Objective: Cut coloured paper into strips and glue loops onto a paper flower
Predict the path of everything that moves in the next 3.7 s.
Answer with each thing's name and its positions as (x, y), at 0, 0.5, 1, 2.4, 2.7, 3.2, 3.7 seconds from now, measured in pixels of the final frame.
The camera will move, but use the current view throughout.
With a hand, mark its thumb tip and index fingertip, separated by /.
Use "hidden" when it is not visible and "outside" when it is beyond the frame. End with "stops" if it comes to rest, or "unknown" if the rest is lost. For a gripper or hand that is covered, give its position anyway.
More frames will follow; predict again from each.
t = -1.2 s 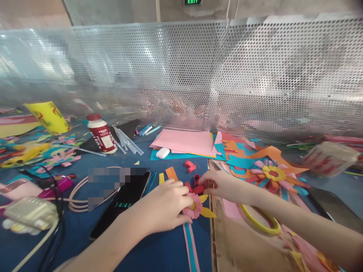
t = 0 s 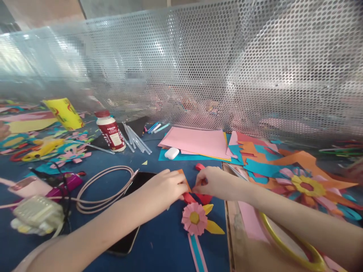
red paper loop: (196, 191) (182, 195) (181, 198) hidden hidden hidden hidden
red paper loop: (188, 199) (171, 206) (172, 213) hidden hidden hidden hidden
left hand: (183, 195)/(183, 195) (163, 193)/(162, 199) (165, 197)/(162, 205) (172, 240)/(186, 184) outside/(203, 205) unknown
right hand: (195, 190)/(200, 194) (180, 186)/(180, 192) (180, 190)/(180, 194) unknown

